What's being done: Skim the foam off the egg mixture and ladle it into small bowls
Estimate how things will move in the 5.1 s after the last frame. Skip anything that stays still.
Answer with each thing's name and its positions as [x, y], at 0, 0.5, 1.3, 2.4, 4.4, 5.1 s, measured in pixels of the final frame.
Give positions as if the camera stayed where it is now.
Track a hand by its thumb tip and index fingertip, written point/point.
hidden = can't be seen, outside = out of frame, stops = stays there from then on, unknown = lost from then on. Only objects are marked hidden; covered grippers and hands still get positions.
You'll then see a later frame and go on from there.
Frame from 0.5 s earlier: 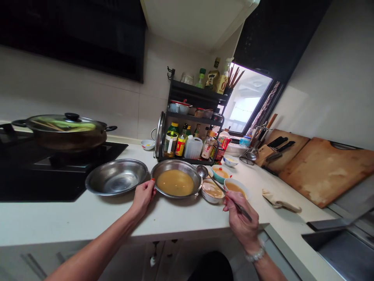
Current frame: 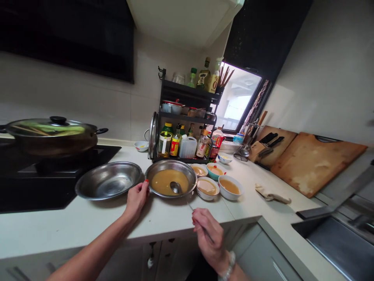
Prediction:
long-handled steel ladle: [189, 205] [206, 192] [210, 192] [150, 182] [90, 175] [112, 173]
left hand: [148, 181]/[148, 192] [154, 196]/[152, 199] [153, 196]/[151, 197] [151, 180]/[149, 185] [78, 168]/[82, 172] [102, 169]/[106, 171]
right hand: [199, 220]/[190, 219] [218, 217]/[211, 212] [223, 217]/[216, 211] [197, 209]/[195, 202] [194, 206]/[191, 205] [204, 189]/[193, 183]

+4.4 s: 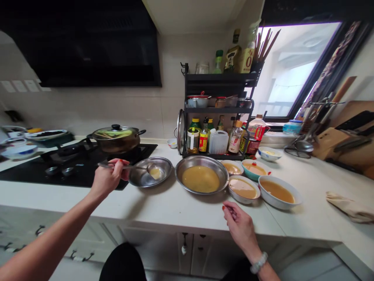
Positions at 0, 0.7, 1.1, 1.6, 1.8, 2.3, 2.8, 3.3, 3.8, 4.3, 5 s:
long-handled steel ladle: [133, 168] [147, 166] [165, 167] [178, 172] [176, 170] [156, 163] [134, 171] [129, 166] [175, 173] [170, 174] [135, 165]
left hand: [125, 162]/[129, 165] [139, 163]/[143, 165] [158, 160]/[162, 165] [169, 162]/[173, 166] [165, 161]/[169, 163] [144, 156]/[147, 158] [127, 166]/[130, 169] [122, 164]/[126, 165] [171, 170]/[174, 174] [159, 166]/[163, 168] [123, 160]/[127, 162]
right hand: [225, 207]/[222, 205] [239, 190]/[224, 181] [271, 196]/[263, 186] [242, 211]/[238, 209] [230, 198]/[228, 204] [217, 192]/[216, 200] [217, 188]/[217, 197] stops

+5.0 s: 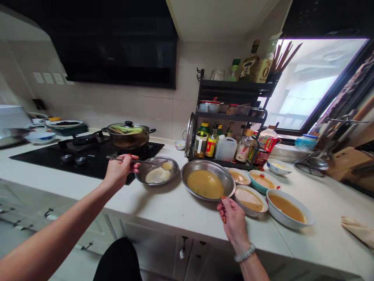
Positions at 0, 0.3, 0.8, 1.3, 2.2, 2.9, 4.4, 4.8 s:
long-handled steel ladle: [144, 162] [143, 168] [169, 164] [180, 176] [176, 174] [170, 167] [180, 175] [176, 172]
left hand: [134, 156]/[138, 158] [138, 165]/[142, 167] [161, 159]/[166, 163] [175, 167]/[177, 171] [168, 165]/[170, 167] [159, 160]/[161, 161] [173, 165]/[176, 168] [165, 163]/[168, 165]

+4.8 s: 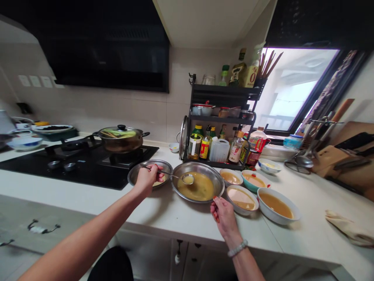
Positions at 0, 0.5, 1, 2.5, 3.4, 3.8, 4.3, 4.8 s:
long-handled steel ladle: [170, 175] [146, 167] [134, 167] [168, 174] [132, 167] [136, 165] [158, 169] [175, 178]
left hand: [158, 166]/[162, 168] [134, 161]/[138, 162] [127, 166]/[131, 167] [157, 165]/[160, 168] [124, 162]/[128, 165] [131, 164]/[134, 165] [152, 162]/[156, 166] [171, 173]/[173, 176]

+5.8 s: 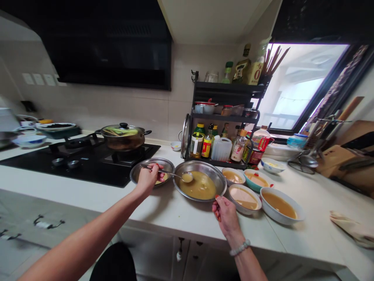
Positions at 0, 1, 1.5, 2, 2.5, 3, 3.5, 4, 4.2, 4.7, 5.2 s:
long-handled steel ladle: [169, 173] [158, 168] [149, 165] [142, 166] [141, 167] [178, 175] [180, 177] [161, 166] [145, 162] [140, 167] [173, 172]
left hand: [159, 164]/[163, 167] [149, 162]/[151, 163] [137, 159]/[141, 161] [131, 161]/[134, 162] [138, 169]/[140, 169] [174, 173]/[177, 175] [171, 166]/[173, 169] [149, 159]/[152, 161] [134, 155]/[137, 158] [139, 170]/[141, 171] [168, 168]/[171, 171]

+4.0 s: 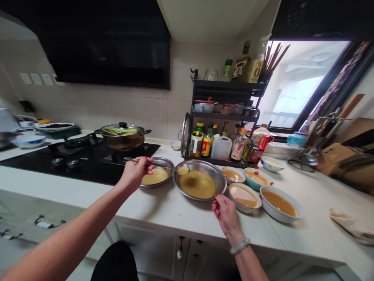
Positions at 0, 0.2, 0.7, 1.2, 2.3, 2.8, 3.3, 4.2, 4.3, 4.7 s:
long-handled steel ladle: [161, 165] [145, 162] [140, 166] [173, 171] [159, 168] [136, 170] [163, 171] [170, 173] [165, 172] [139, 164]
left hand: [149, 158]/[152, 160] [133, 155]/[137, 157] [138, 170]/[141, 171] [168, 167]/[170, 170] [148, 159]/[151, 161] [130, 169]/[134, 170] [159, 170]/[162, 172] [159, 164]/[161, 167] [155, 163]/[157, 166] [126, 158]/[129, 160]

